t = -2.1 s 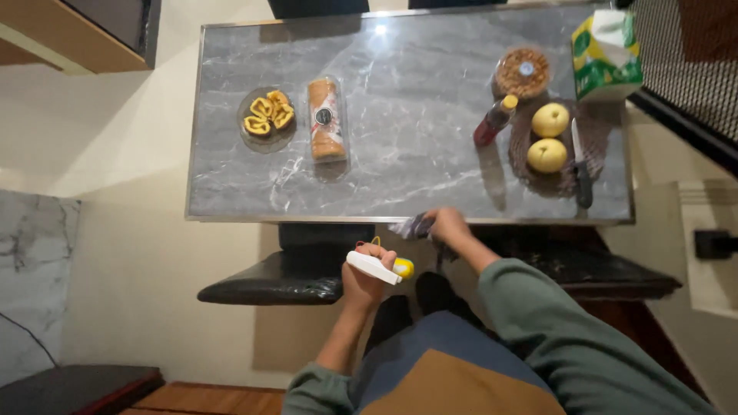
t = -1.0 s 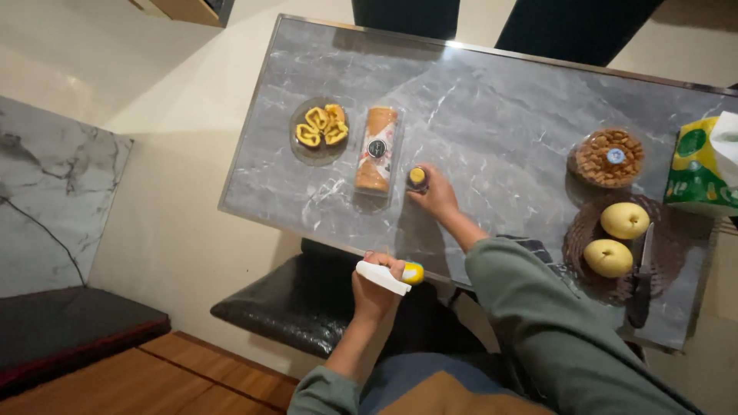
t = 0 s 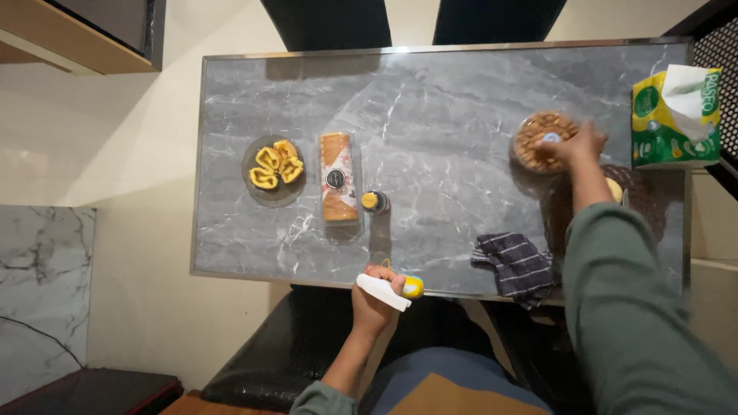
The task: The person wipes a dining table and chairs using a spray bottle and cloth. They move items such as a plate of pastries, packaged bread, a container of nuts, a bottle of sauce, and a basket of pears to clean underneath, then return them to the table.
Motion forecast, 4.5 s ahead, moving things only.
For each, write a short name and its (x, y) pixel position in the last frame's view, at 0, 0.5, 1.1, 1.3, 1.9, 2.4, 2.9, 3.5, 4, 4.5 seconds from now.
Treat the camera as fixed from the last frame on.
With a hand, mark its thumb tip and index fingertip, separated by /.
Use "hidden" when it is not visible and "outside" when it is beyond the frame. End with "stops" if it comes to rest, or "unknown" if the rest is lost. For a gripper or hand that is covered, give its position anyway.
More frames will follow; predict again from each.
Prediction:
yellow spray bottle with white trigger head: (398, 289) (403, 286) (406, 277) (410, 272) (420, 262) (442, 288) (448, 321) (468, 347) (468, 343) (449, 333)
dark checkered cloth: (514, 265) (514, 261) (513, 256) (500, 255) (513, 107) (511, 168) (517, 233) (632, 356) (620, 270) (519, 245)
round clear container of nuts: (547, 142) (431, 161) (398, 151) stops
brown basket with pears and knife: (623, 213) (623, 213) (623, 213) (623, 213) (623, 213) (623, 213) (623, 213) (623, 213) (591, 220) (484, 203)
left hand: (402, 277)/(395, 285) (409, 273)/(402, 278) (414, 264)/(406, 270) (416, 260)/(407, 269) (425, 254)/(420, 262) (441, 278)/(437, 285) (445, 307)/(440, 315) (466, 333)/(459, 339) (470, 327)/(463, 333) (453, 320)/(447, 326)
right hand: (534, 144)/(580, 128) (424, 167)/(455, 137) (485, 262)/(483, 235) (497, 254)/(476, 234) (486, 106)/(485, 83) (484, 171)/(486, 147) (494, 236)/(487, 225) (587, 314)/(600, 318) (608, 241)/(608, 226) (508, 219)/(507, 207)

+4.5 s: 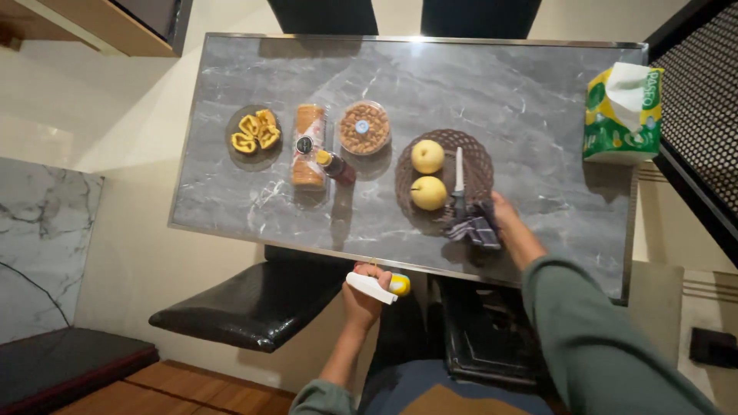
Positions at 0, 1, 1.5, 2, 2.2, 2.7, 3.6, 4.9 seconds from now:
yellow spray bottle with white trigger head: (386, 286) (399, 275) (431, 285) (437, 282) (434, 277) (470, 251) (495, 257) (532, 180)
dark checkered cloth: (475, 226) (496, 177) (631, 259) (519, 208) (585, 230) (498, 199) (515, 159) (598, 314)
brown basket with pears and knife: (444, 181) (420, 178) stops
left hand: (391, 274)/(385, 280) (404, 261)/(398, 269) (438, 273)/(432, 279) (450, 271)/(443, 276) (447, 265)/(438, 268) (493, 247)/(482, 242) (512, 248)/(503, 248) (478, 259)/(472, 240)
right hand: (471, 204)/(472, 193) (476, 185)/(477, 165) (620, 265)/(620, 243) (508, 201)/(506, 182) (600, 219)/(600, 212) (479, 190)/(477, 172) (505, 146)/(497, 146) (604, 300)/(625, 297)

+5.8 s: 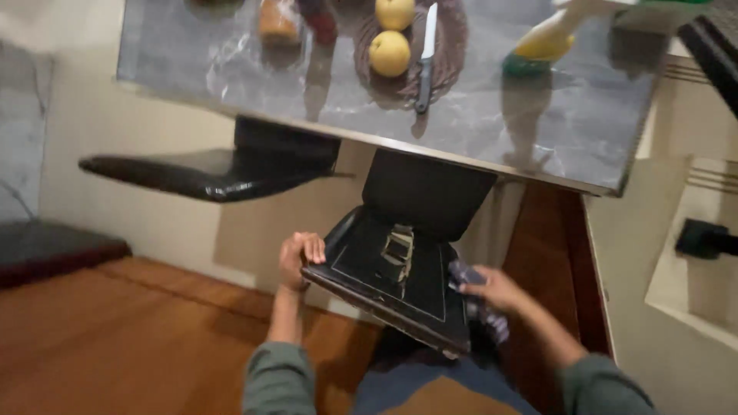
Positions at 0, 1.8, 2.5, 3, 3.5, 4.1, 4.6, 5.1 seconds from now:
dark checkered cloth: (476, 294) (438, 226) hidden hidden hidden (298, 195) (311, 197) (445, 251)
black chair with torn backrest: (394, 274) (379, 265) (423, 266) (472, 232) (471, 214) stops
glossy black chair: (213, 171) (213, 171) (213, 171) (213, 171) (213, 171) (189, 183) (221, 170) (233, 172)
left hand: (296, 232)/(311, 259) (329, 238)/(346, 242) (364, 246)/(371, 236) (393, 205)/(392, 189) (389, 186)/(385, 178) (93, 159)/(123, 161) (109, 157)/(129, 153) (123, 139)/(112, 119)
right hand: (459, 281)/(465, 268) (449, 227)/(448, 226) (468, 244)/(463, 257) (488, 236)/(490, 221) (393, 229)/(407, 214) (266, 202)/(253, 166) (285, 190)/(278, 159) (460, 250)/(445, 210)

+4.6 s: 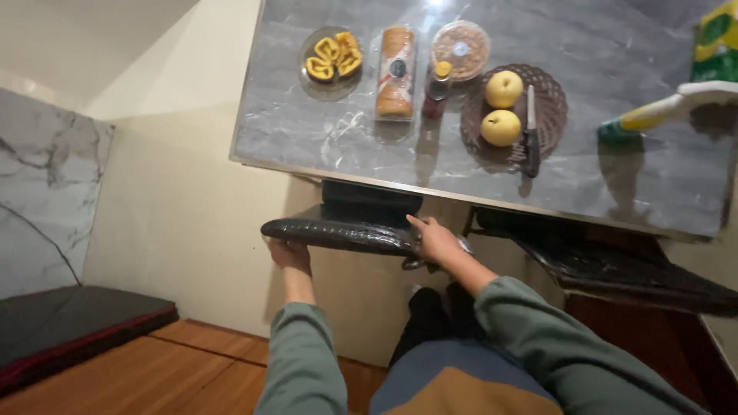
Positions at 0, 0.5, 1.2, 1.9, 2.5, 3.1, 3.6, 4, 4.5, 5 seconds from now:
yellow spray bottle with white trigger head: (646, 118) (646, 118) (646, 118) (646, 118) (636, 131) (627, 155) (631, 147) (629, 150) (641, 138) (641, 118)
dark checkered cloth: (444, 254) (621, 304) (671, 283) (704, 203) (618, 107) (721, 163) (734, 113) (686, 155) (723, 119) (731, 70)
green and yellow tissue pack: (717, 46) (717, 46) (717, 46) (717, 46) (717, 46) (717, 46) outside (726, 65) (730, 83) (730, 83)
left hand: (266, 226)/(273, 220) (337, 215)/(327, 198) (515, 215)/(514, 214) (646, 154)/(621, 106) (638, 142)/(636, 120) (632, 166)/(628, 143) (638, 157)/(631, 137) (641, 159)/(631, 140) (651, 147)/(643, 127) (648, 126)/(639, 103)
right hand: (418, 248)/(407, 219) (643, 303)/(609, 264) (663, 268)/(642, 253) (662, 192)/(681, 170) (596, 118)/(599, 91) (687, 165)/(706, 145) outside (697, 119)/(710, 122) (701, 116)/(715, 88) outside

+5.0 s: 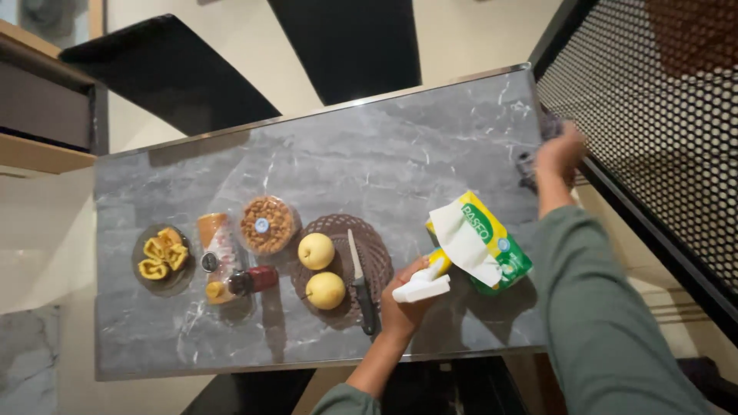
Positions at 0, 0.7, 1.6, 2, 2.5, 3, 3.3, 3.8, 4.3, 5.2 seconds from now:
yellow spray bottle with white trigger head: (434, 269) (427, 264) (458, 246) (438, 298) (329, 393) (299, 410) outside outside (276, 414) (251, 405)
dark checkered cloth: (539, 156) (445, 149) (573, 309) (517, 312) (434, 297) (483, 325) (495, 316) (393, 297) (445, 266) (306, 295)
brown basket with pears and knife: (340, 267) (340, 267) (340, 267) (340, 267) (340, 267) (340, 267) (340, 267) (344, 255) (409, 212) (382, 230)
green and yellow tissue pack: (479, 242) (479, 242) (504, 230) (504, 209) stops
left hand: (437, 284)/(421, 260) (434, 277)/(421, 263) (463, 259)/(452, 243) (439, 314)/(432, 288) (342, 406)/(325, 387) outside/(296, 404) outside/(275, 406) outside outside/(272, 407) (272, 414)/(252, 396)
right hand: (551, 126)/(553, 115) (420, 154)/(411, 140) (522, 296)/(544, 251) (493, 306)/(497, 288) (415, 315)/(403, 291) (492, 326)/(476, 311) (458, 291)/(485, 282) (388, 262)/(394, 261) (446, 231)/(452, 235) (302, 276)/(311, 277)

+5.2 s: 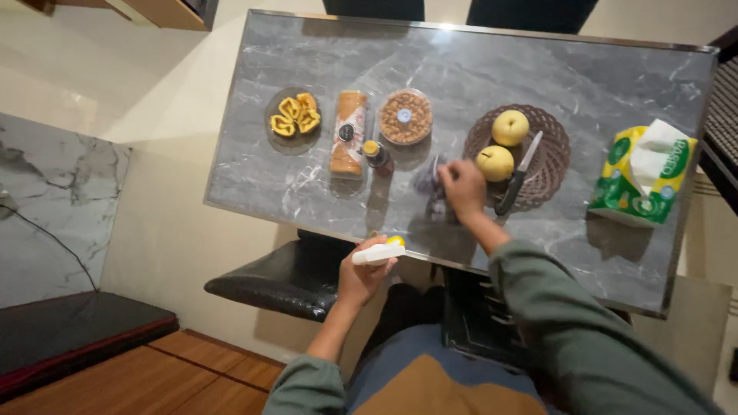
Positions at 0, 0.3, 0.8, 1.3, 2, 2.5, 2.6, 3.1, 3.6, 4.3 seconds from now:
yellow spray bottle with white trigger head: (386, 248) (375, 247) (365, 242) (337, 224) (339, 219) (335, 217) (334, 217) (321, 212) (316, 211) (322, 211)
dark checkered cloth: (436, 187) (437, 186) (608, 275) (420, 238) (431, 175) (407, 200) (396, 202) (384, 236) (370, 151) (400, 177)
sauce bottle with yellow cap: (378, 157) (378, 157) (378, 157) (378, 157) (378, 157) (378, 157) (379, 161) (367, 197) (352, 193) (352, 193)
round clear container of nuts: (406, 118) (406, 118) (406, 118) (406, 118) (418, 131) (433, 137) stops
bread loaf in clear package: (348, 134) (348, 134) (348, 134) (348, 134) (348, 134) (348, 134) (348, 134) (348, 134) (347, 138) (384, 134)
left hand: (399, 262)/(387, 242) (386, 262)/(373, 241) (368, 257)/(364, 236) (346, 238)/(337, 217) (345, 231)/(336, 211) (342, 229)/(332, 210) (342, 229)/(331, 209) (332, 223)/(319, 205) (328, 221)/(313, 204) (335, 223)/(321, 206)
right hand: (441, 168)/(446, 173) (417, 204)/(417, 175) (598, 276)/(593, 255) (403, 218)/(426, 227) (414, 158)/(403, 138) (400, 178)/(399, 143) (379, 180)/(388, 138) (371, 211)/(375, 181) (344, 158)/(325, 147) (384, 158)/(363, 146)

